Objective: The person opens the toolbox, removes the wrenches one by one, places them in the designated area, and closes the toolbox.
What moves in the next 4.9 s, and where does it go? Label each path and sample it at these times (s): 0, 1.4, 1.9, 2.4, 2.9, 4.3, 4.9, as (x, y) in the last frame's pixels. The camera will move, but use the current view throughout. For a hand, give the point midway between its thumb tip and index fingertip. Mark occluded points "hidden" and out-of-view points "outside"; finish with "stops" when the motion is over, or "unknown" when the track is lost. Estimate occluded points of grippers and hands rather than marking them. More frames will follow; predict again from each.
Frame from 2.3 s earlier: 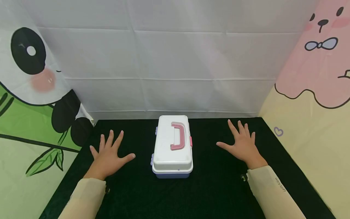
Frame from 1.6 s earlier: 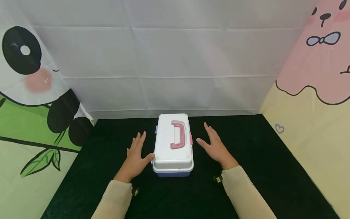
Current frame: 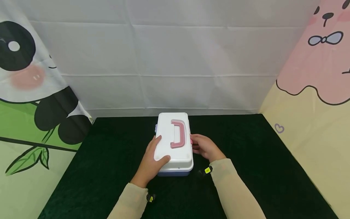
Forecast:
right hand: (184, 135) (185, 135) (186, 135) (190, 134) (192, 136) (185, 156) (182, 158)

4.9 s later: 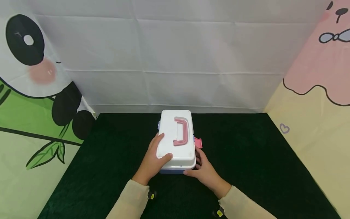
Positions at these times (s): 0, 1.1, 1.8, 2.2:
left hand: (163, 142) (187, 150) (190, 153) (191, 154)

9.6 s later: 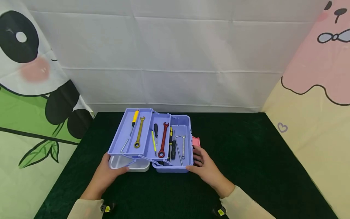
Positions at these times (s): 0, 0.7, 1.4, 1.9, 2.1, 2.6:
right hand: (186, 154) (178, 139) (154, 130) (143, 125) (139, 126) (133, 131)

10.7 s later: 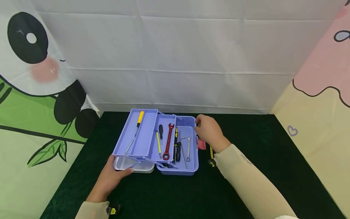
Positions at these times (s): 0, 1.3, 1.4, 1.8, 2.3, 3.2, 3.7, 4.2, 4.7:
red wrench: (169, 141) (169, 141) (169, 141) (167, 142) (168, 142) (169, 142) (168, 142) (173, 138) (180, 136)
right hand: (191, 125) (160, 145) (160, 145) (161, 148) (162, 149) (164, 148) (163, 147) (167, 143) (174, 140)

